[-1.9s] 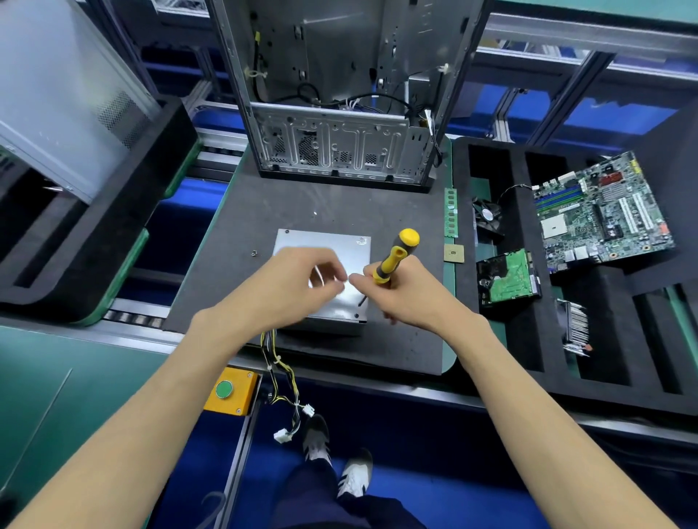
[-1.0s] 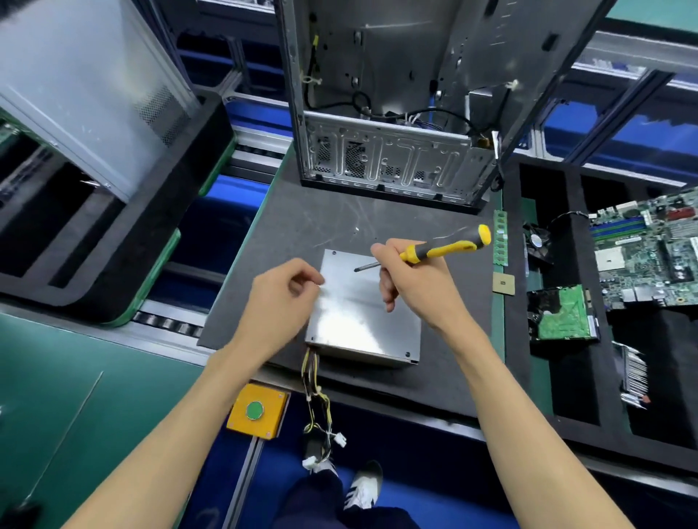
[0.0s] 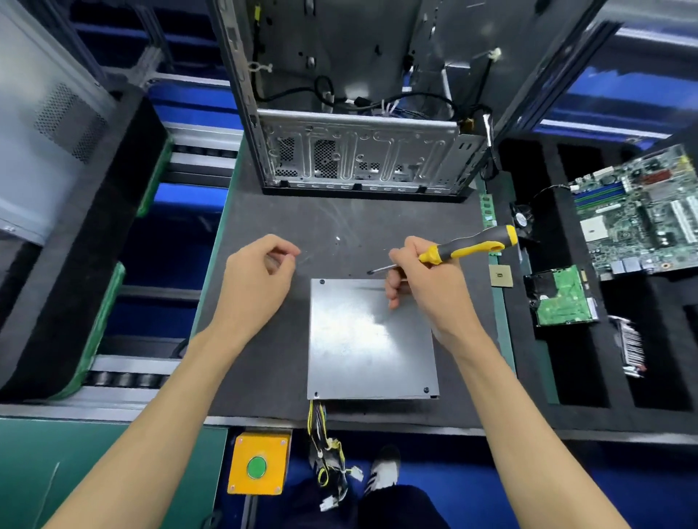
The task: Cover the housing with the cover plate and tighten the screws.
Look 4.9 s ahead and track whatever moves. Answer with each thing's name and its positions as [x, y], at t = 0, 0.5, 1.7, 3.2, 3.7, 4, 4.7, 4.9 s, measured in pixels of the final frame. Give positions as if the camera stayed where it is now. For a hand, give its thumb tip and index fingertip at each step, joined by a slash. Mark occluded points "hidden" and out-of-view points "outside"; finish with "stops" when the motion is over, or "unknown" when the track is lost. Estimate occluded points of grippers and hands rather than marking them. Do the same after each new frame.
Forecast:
yellow and grey screwdriver: [449, 251] [656, 281] [693, 342] [471, 311] [369, 326] [355, 329] [292, 385] [304, 392]
small metal screw: hidden hidden hidden [396, 332] [320, 389] [315, 392] hidden hidden
left hand: [285, 260]/[297, 259] [492, 289]/[512, 294] [532, 350]/[530, 349] [386, 339]/[396, 329] [304, 388]/[312, 373] [304, 389]/[311, 374] [343, 408]/[285, 388] [297, 399]/[323, 380]
right hand: [392, 258]/[411, 274] [611, 269]/[591, 315] [656, 316]/[642, 338] [418, 296]/[425, 327] [325, 339]/[351, 363] [314, 344]/[337, 368] [277, 392]/[324, 411] [285, 394]/[321, 398]

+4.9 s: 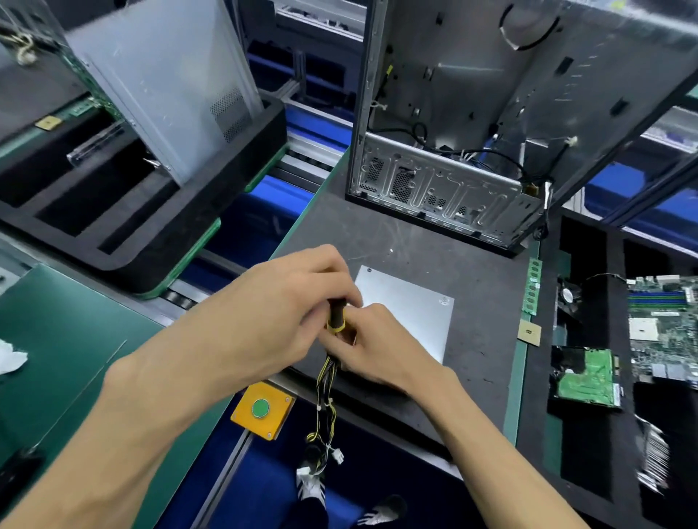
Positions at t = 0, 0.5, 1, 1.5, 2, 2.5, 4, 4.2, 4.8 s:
yellow and grey screwdriver: [336, 320] [347, 309] [354, 313] [351, 309] [348, 308] [360, 310] [355, 309] [345, 327] [338, 323]
left hand: [334, 309]/[356, 304] [386, 320]/[377, 284] [392, 321]/[381, 294] [392, 318]/[378, 285] [388, 321]/[374, 290] [369, 314]/[380, 304] [384, 330]/[363, 308] [340, 315]/[362, 331] [341, 302]/[342, 302]
right hand: [318, 325]/[343, 340] [326, 336]/[352, 357] [334, 337]/[348, 364] [331, 333]/[339, 364] [327, 330]/[327, 354] [334, 337]/[341, 341] [325, 327]/[351, 335] [330, 329]/[356, 342] [320, 331]/[360, 348]

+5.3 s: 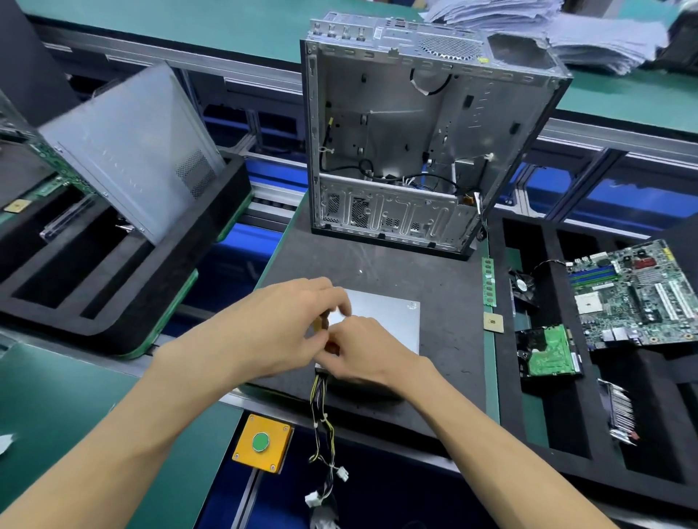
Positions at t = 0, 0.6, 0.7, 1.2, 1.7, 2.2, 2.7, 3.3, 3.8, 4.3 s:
yellow and grey screwdriver: [323, 326] [325, 330] [323, 329] [326, 310] [322, 315] [324, 325] [321, 312] [326, 326] [331, 323] [325, 329]
left hand: [329, 326]/[349, 316] [320, 317]/[341, 321] [320, 317]/[345, 316] [338, 308]/[351, 289] [340, 312]/[344, 299] [336, 334]/[352, 316] [329, 308]/[321, 302] [335, 322]/[337, 318] [350, 320]/[327, 313] [332, 315]/[344, 309]

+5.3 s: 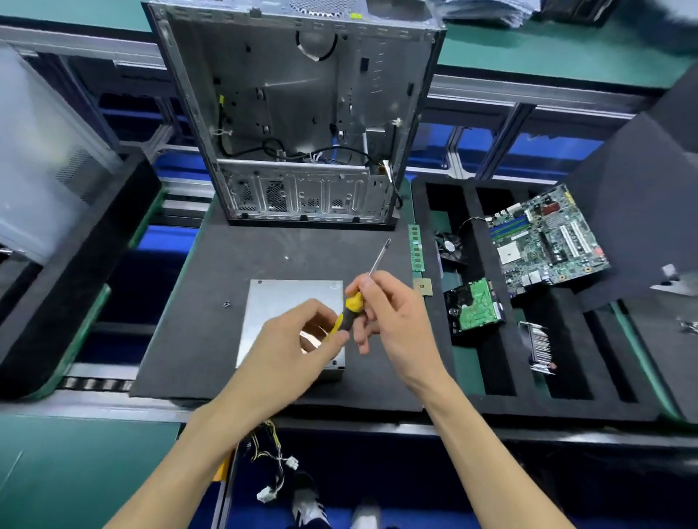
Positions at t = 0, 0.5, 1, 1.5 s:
yellow and grey screwdriver: [353, 304] [327, 330] [89, 469] outside
left hand: [343, 335]/[340, 331] [334, 360]/[331, 359] [111, 490]/[95, 493] outside
right hand: [362, 280]/[349, 299] [335, 320]/[324, 312] [104, 447]/[96, 449] outside

